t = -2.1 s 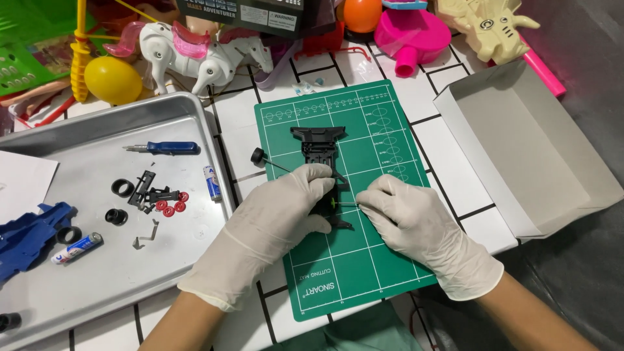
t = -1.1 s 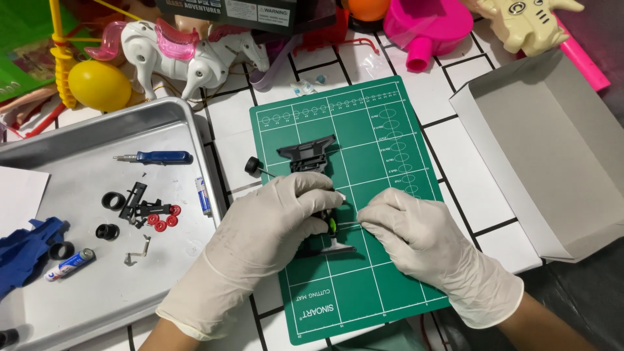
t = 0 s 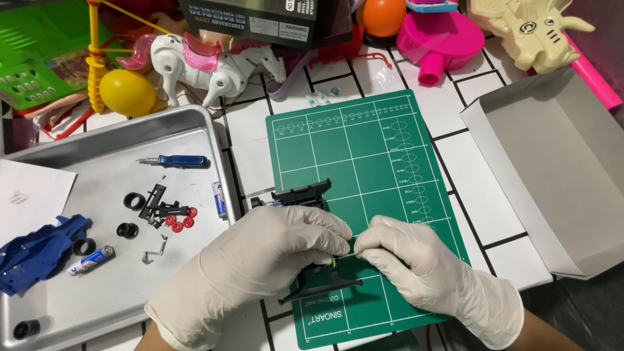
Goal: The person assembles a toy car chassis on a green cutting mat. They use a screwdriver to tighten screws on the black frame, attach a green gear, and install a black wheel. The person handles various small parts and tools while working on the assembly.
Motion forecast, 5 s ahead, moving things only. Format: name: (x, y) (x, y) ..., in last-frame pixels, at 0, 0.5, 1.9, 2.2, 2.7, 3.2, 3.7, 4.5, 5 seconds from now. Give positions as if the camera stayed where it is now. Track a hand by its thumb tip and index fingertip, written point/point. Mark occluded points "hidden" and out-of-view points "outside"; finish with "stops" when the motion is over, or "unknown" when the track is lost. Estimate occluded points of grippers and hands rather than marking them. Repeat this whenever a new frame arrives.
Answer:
black toy car chassis: (310, 219) (324, 210) (333, 212) (336, 249) (318, 246) (318, 246) (311, 207) (261, 143) (248, 154)
metal axle with black wheel: (351, 255) (358, 257) hidden (365, 268) (370, 259) (378, 258) (376, 241) (342, 175) (309, 185)
small green gear: (333, 261) (342, 262) hidden (355, 267) (335, 274) (335, 274) (330, 236) (287, 188) (276, 195)
left hand: (336, 257)/(347, 252) (330, 246)/(347, 258) (325, 245)/(347, 252) (348, 236)/(367, 206) outside (338, 333)/(317, 234) (325, 269)/(314, 240) (268, 163)/(269, 119) (248, 176)/(251, 138)
right hand: (366, 249)/(356, 254) (370, 253)/(364, 258) (369, 253)/(370, 266) (376, 264)/(371, 271) (363, 263)/(356, 258) (380, 272)/(360, 252) (376, 253)/(371, 230) (345, 183)/(333, 163) (332, 186)/(314, 176)

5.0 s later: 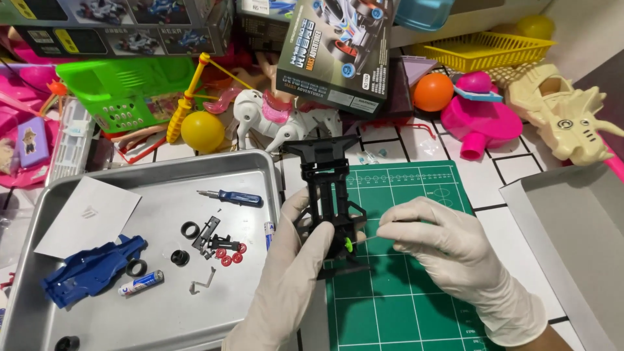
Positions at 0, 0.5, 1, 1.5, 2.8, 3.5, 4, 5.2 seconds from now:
black toy car chassis: (329, 205) (326, 208) (327, 210) (335, 214) (337, 200) (337, 207) (335, 203) (346, 219)
metal axle with black wheel: (372, 238) (369, 243) (367, 249) (366, 255) (401, 245) (398, 253) (395, 255) (382, 263)
small green gear: (348, 245) (342, 248) (342, 252) (348, 257) (362, 242) (358, 252) (357, 249) (359, 256)
left hand: (327, 224)/(321, 187) (320, 225)/(318, 195) (321, 227)/(326, 202) (325, 234)/(330, 204) (357, 259)/(341, 196) (357, 259)/(360, 244) (363, 259)/(365, 235) (368, 265)/(370, 245)
right hand: (393, 242)/(380, 231) (391, 245)/(376, 235) (390, 251)/(374, 245) (386, 262)/(372, 249) (399, 262)/(410, 241) (423, 266)/(399, 243) (404, 265)/(388, 249) (385, 277)/(383, 254)

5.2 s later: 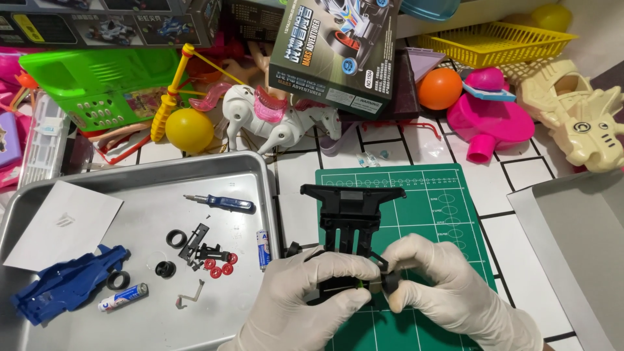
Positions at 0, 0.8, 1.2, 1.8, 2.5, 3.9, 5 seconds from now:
black toy car chassis: (347, 244) (337, 226) (342, 225) (349, 231) stops
small green gear: (361, 285) (364, 275) (367, 278) (376, 284) (373, 285) (369, 284) (369, 283)
left hand: (370, 292)/(373, 269) (372, 297)/(368, 251) (367, 300)/(366, 246) (374, 310)/(373, 253) (373, 308)/(370, 254) (371, 317)/(367, 255) (370, 310)/(368, 256)
right hand: (388, 300)/(384, 272) (394, 293)/(389, 256) (399, 286)/(387, 257) (403, 291)/(399, 262) (404, 299)/(399, 266) (404, 290)/(398, 268) (393, 288)/(389, 271)

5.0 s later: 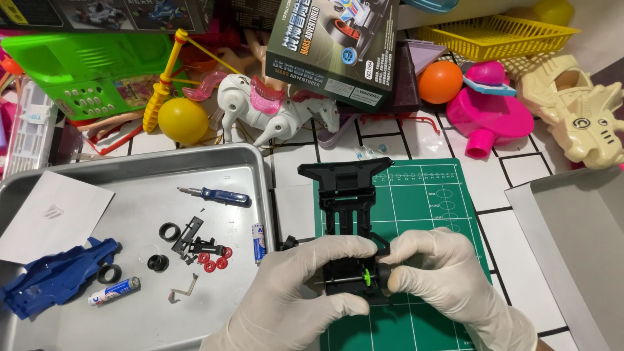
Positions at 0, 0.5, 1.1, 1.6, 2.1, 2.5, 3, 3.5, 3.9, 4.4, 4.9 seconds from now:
black toy car chassis: (349, 226) (344, 220) (343, 225) (361, 235) (374, 249) (410, 215) (395, 224) (396, 226) (394, 232) (422, 219) (410, 221)
metal axle with black wheel: (380, 276) (375, 266) (375, 268) (390, 285) (405, 304) (433, 258) (423, 256) (425, 255) (424, 259) (452, 252) (437, 257)
small green gear: (368, 278) (365, 269) (363, 272) (381, 286) (394, 304) (425, 257) (415, 256) (417, 255) (416, 259) (444, 253) (429, 258)
black wheel: (158, 262) (158, 262) (158, 262) (158, 262) (158, 262) (158, 262) (158, 262) (159, 262) (159, 251) (373, 277) (356, 267)
left hand: (369, 305)/(367, 250) (367, 301)/(362, 243) (367, 304)/(364, 246) (381, 325)/(373, 272) outside/(394, 306) (222, 288)/(225, 278) (120, 279)/(133, 259) (143, 282)/(149, 246) (150, 276)/(166, 255) (378, 305)/(385, 277) (363, 283)/(371, 266)
right hand: (391, 282)/(387, 266) (382, 268)/(377, 252) (380, 273)/(375, 257) (403, 249)/(386, 206) (394, 241)/(381, 208) (425, 216)/(418, 185) (410, 222)/(410, 191) (407, 220)/(409, 195) (407, 223)/(402, 195) (436, 204)/(416, 184) (409, 212)/(395, 198)

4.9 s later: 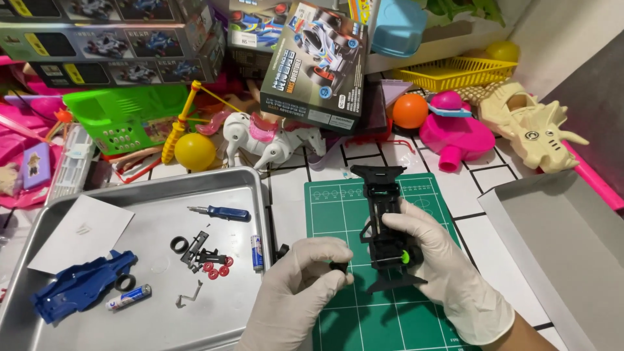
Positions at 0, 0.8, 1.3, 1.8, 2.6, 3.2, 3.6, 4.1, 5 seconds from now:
black toy car chassis: (386, 226) (397, 234) (395, 237) (394, 237) (392, 238) (394, 238) (394, 238) (395, 239) (391, 250)
metal axle with black wheel: (411, 256) (402, 270) (402, 275) (401, 275) (400, 278) (400, 278) (400, 278) (400, 279) (402, 290)
small green gear: (405, 257) (412, 270) (413, 274) (411, 274) (409, 276) (409, 278) (410, 278) (410, 278) (411, 287)
black wheel: (338, 266) (348, 270) (349, 275) (348, 277) (352, 278) (353, 278) (354, 279) (355, 279) (355, 297)
left hand: (343, 276)/(347, 259) (346, 270)/(355, 255) (346, 277)/(355, 258) (352, 280)/(354, 264) (354, 288)/(355, 266) (354, 291)/(354, 267) (356, 292)/(356, 267) (358, 290)/(356, 266) (353, 288)/(358, 280)
right hand: (383, 217)/(373, 207) (397, 222)/(379, 201) (396, 227)/(375, 201) (394, 228)/(377, 206) (392, 232)/(375, 205) (393, 234)/(377, 208) (394, 233)/(377, 205) (394, 236)/(380, 211) (392, 239)/(370, 219)

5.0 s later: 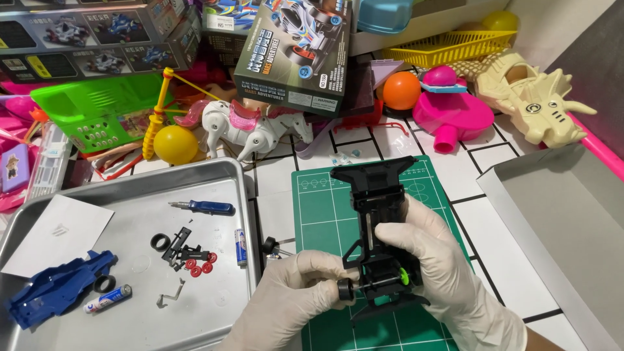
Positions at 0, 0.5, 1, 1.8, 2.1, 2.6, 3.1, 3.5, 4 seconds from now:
black toy car chassis: (380, 237) (376, 244) (372, 244) (369, 249) (366, 253) (363, 258) (376, 234) (345, 208) (361, 231)
metal axle with black wheel: (393, 280) (391, 285) (388, 287) (384, 293) (381, 297) (378, 299) (379, 278) (363, 264) (352, 294)
small green gear: (404, 277) (401, 282) (399, 284) (394, 291) (392, 294) (387, 297) (388, 278) (353, 259) (341, 286)
black wheel: (345, 290) (342, 295) (341, 298) (339, 300) (340, 302) (341, 304) (340, 277) (306, 242) (306, 248)
left hand: (341, 281)/(348, 271) (347, 291)/(341, 282) (351, 291)/(338, 287) (346, 296)/(334, 289) (350, 304)/(325, 301) (351, 303)/(327, 302) (335, 281)/(344, 261) (308, 253)/(310, 228) (300, 269)/(313, 222)
right hand: (380, 225)/(358, 205) (376, 233)/(354, 210) (371, 235)/(351, 221) (371, 242)/(346, 217) (367, 246)/(346, 233) (363, 247)/(340, 228) (379, 222)/(360, 194) (378, 251)/(352, 202) (350, 327)/(324, 209)

